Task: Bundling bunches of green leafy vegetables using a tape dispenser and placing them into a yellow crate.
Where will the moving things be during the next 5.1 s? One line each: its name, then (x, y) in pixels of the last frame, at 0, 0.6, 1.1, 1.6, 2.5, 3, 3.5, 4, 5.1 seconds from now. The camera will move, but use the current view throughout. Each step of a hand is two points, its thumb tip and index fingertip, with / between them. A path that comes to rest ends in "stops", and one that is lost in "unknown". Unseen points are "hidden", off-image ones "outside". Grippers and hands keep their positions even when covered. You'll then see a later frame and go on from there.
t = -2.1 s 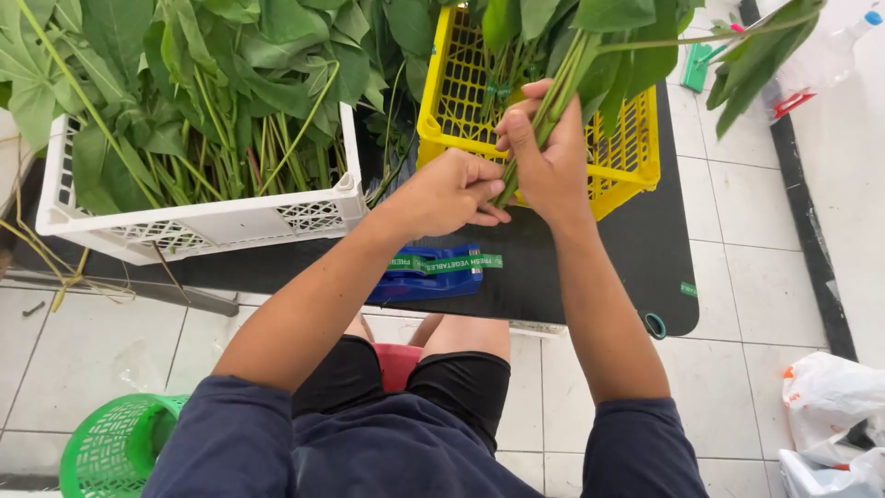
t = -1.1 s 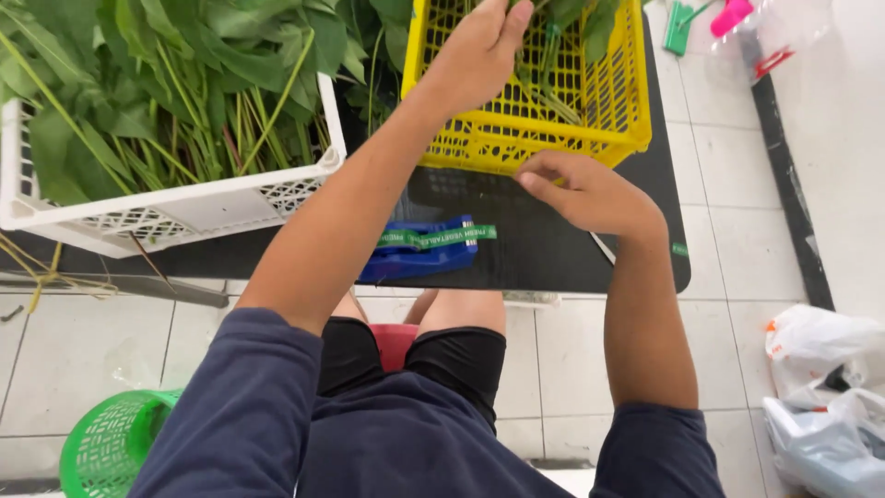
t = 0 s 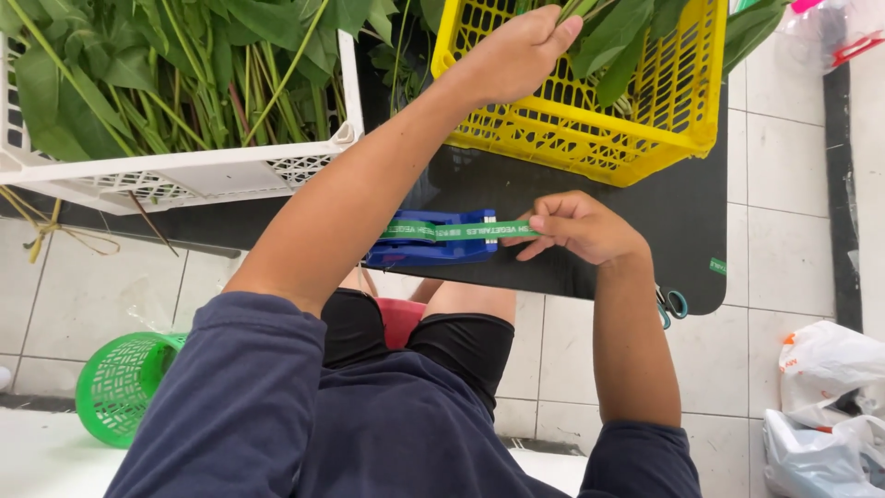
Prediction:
bunch of leafy greens: (608, 21) (602, 33) (601, 33) (602, 42) (612, 26) (638, 13) (661, 71) (645, 93) (666, 114)
strip of green printed tape: (501, 230) (521, 229) (513, 229) (518, 230) (526, 226) (671, 197) (640, 115) (628, 197) (638, 236)
left hand: (578, 25)/(552, 54) (578, 26)/outside (580, 31)/outside (579, 41)/outside (566, 70)/(545, 74) (584, 52)/(572, 76) (614, 181)/(586, 143) (592, 211)/(597, 185) (591, 199)/(599, 225)
right hand: (530, 222)/(537, 239) (545, 225)/(579, 240) (536, 225)/(565, 238) (534, 227)/(562, 243) (527, 224)/(560, 243) (648, 195)/(696, 226) (696, 90)/(728, 128) (654, 182)/(676, 216) (654, 246)/(665, 281)

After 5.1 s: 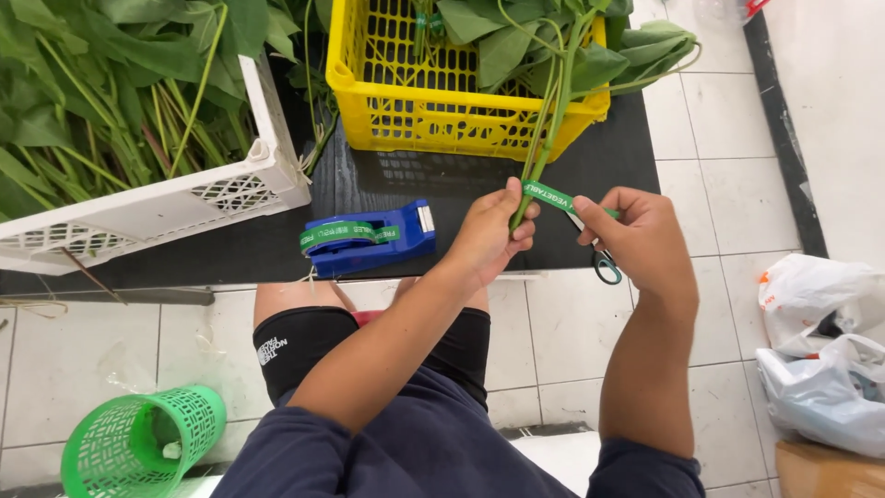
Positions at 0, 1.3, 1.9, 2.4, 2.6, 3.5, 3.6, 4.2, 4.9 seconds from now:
bunch of leafy greens: (564, 83) (535, 69) (517, 49) (513, 47) (514, 33) (499, 47) (504, 45) (508, 42) (510, 65)
strip of green printed tape: (556, 198) (499, 166) (479, 150) (481, 133) (481, 131) (468, 161) (476, 163) (477, 166) (486, 188)
left hand: (516, 175)/(531, 198) (471, 161)/(465, 163) (446, 124)/(461, 158) (444, 126)/(460, 169) (439, 118)/(454, 153) (492, 174)/(480, 192) (499, 179)/(484, 199) (509, 194)/(497, 215) (505, 206)/(501, 228)
right hand: (575, 205)/(592, 236) (526, 185)/(514, 204) (495, 169)/(481, 180) (514, 130)/(504, 151) (514, 141)/(503, 161) (451, 179)/(439, 165) (451, 182)/(441, 166) (521, 169)/(524, 172) (463, 172)/(457, 185)

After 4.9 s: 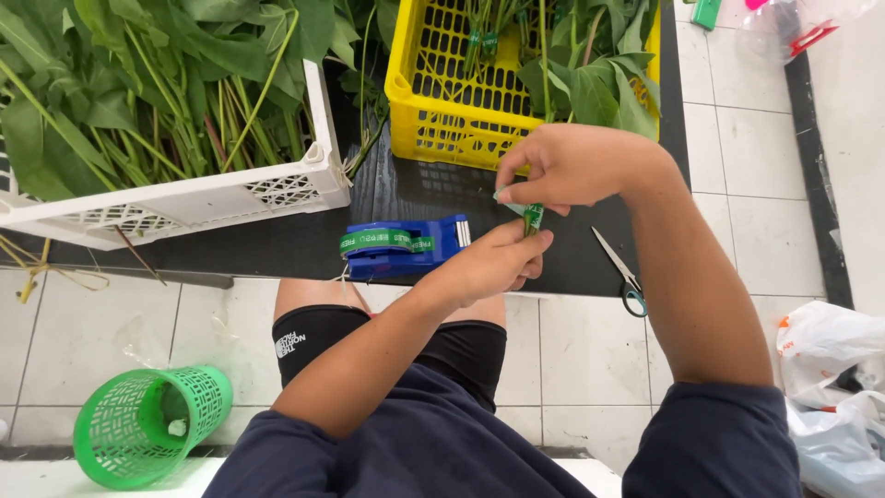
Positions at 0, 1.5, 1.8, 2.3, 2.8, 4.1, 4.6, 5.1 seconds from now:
bunch of leafy greens: (567, 97) (580, 79) (669, 50) outside outside outside outside outside
strip of green printed tape: (530, 213) (539, 247) (546, 216) hidden hidden hidden hidden hidden
left hand: (545, 231)/(539, 252) (550, 261)/(533, 286) (538, 293)/(513, 270) (351, 322)/(356, 305) (314, 291)/(328, 276) (287, 233)/(296, 232) (89, 132)/(92, 141) (147, 147)/(153, 140)
right hand: (511, 196)/(501, 207) (567, 146)/(536, 147) (631, 90)/(586, 102) outside (532, 41)/(546, 51) (510, 29)/(536, 66) (282, 98)/(316, 120) (195, 160)/(204, 138)

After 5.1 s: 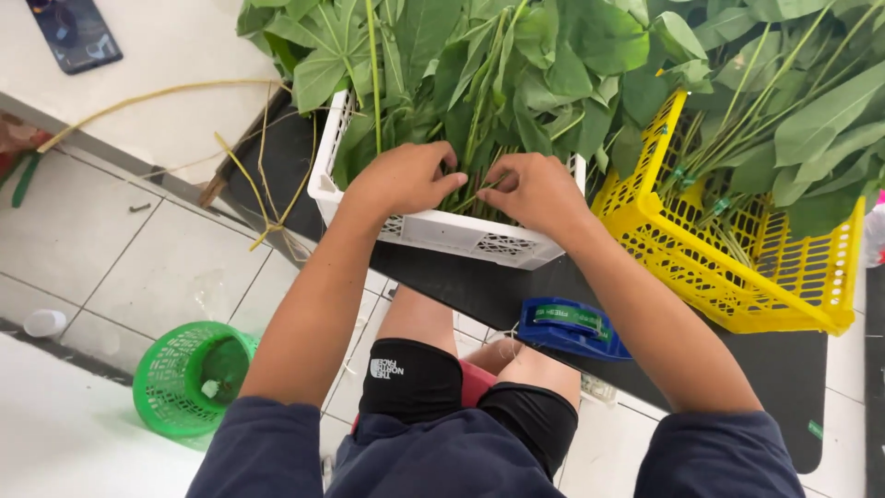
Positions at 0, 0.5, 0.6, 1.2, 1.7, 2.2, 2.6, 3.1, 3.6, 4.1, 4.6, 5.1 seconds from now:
bunch of leafy greens: hidden (480, 85) (482, 89) (546, 72) (639, 51) (544, 63) (505, 64) (402, 42) (461, 52) (465, 64) (468, 70) (477, 72)
left hand: (460, 180)/(449, 171) (451, 176)/(448, 153) (448, 172)/(444, 150) (459, 176)/(465, 168) (444, 137)/(454, 165) (482, 94)/(506, 100) (479, 124)/(490, 126) (430, 109)/(438, 99) (457, 123)/(457, 137) (459, 123)/(457, 145) (465, 125)/(464, 143) (473, 128)/(470, 147)
right hand: (481, 200)/(488, 184) (456, 183)/(487, 187) (457, 176)/(481, 190) (500, 120)/(499, 119) (627, 58)/(617, 68) (534, 131)/(539, 150) (472, 178)/(490, 166) (506, 173)/(530, 189) (547, 166)/(551, 148) (542, 154)/(552, 151) (559, 138)/(565, 162) (526, 184)/(549, 149)

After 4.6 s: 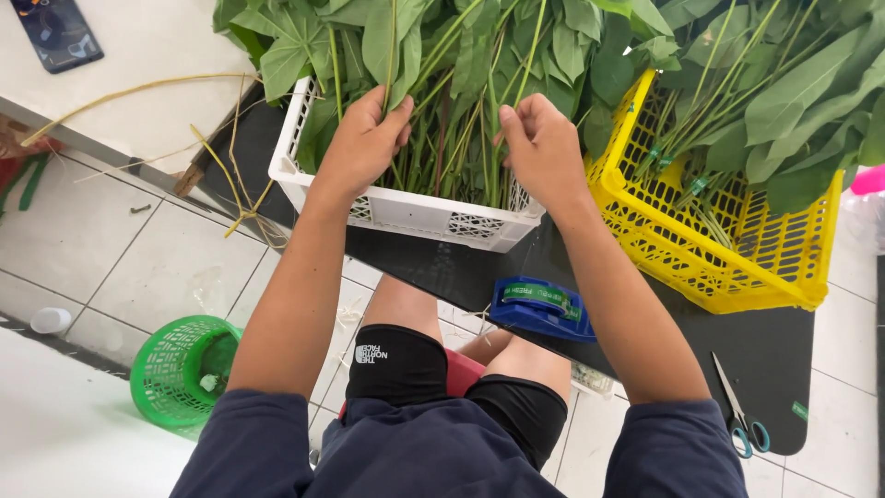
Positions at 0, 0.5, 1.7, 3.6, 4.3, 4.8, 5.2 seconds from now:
bunch of leafy greens: (408, 44) (415, 44) (426, 43) (512, 13) (553, 59) (648, 114) (684, 102)
left hand: (410, 99)/(411, 118) (416, 101)/(416, 121) (414, 101)/(415, 122) (518, 86)/(501, 79) (528, 123)/(533, 132) (598, 177)/(588, 175) (577, 158)/(573, 174)
right hand: (505, 110)/(513, 134) (477, 158)/(501, 123) (765, 184)/(775, 137) outside (734, 254)/(725, 238) (608, 183)/(615, 190) (588, 202)/(608, 181)

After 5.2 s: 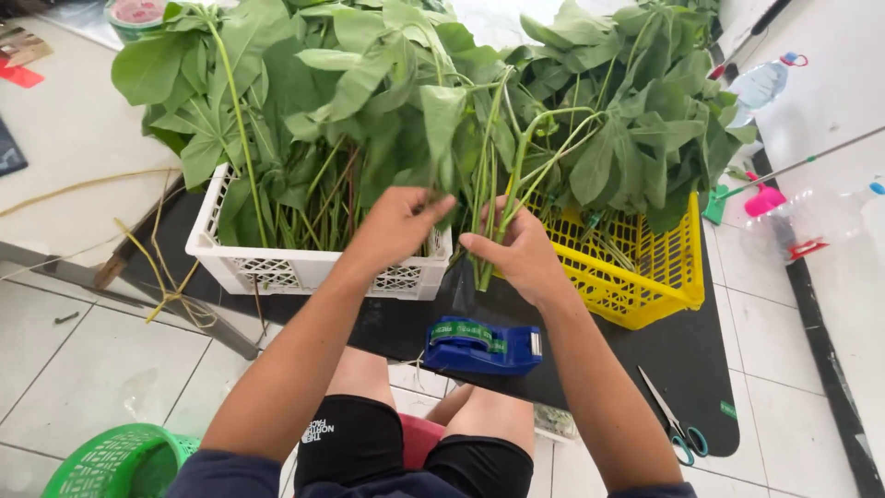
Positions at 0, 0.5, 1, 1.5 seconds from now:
bunch of leafy greens: (526, 152) (618, 121) (610, 171) (617, 198)
left hand: (452, 205)/(455, 219) (291, 149)/(298, 153) (544, 264)/(556, 222) (547, 264)/(556, 226)
right hand: (471, 240)/(486, 221) (544, 194)/(571, 173) (541, 227)/(579, 197) (641, 211)/(601, 211)

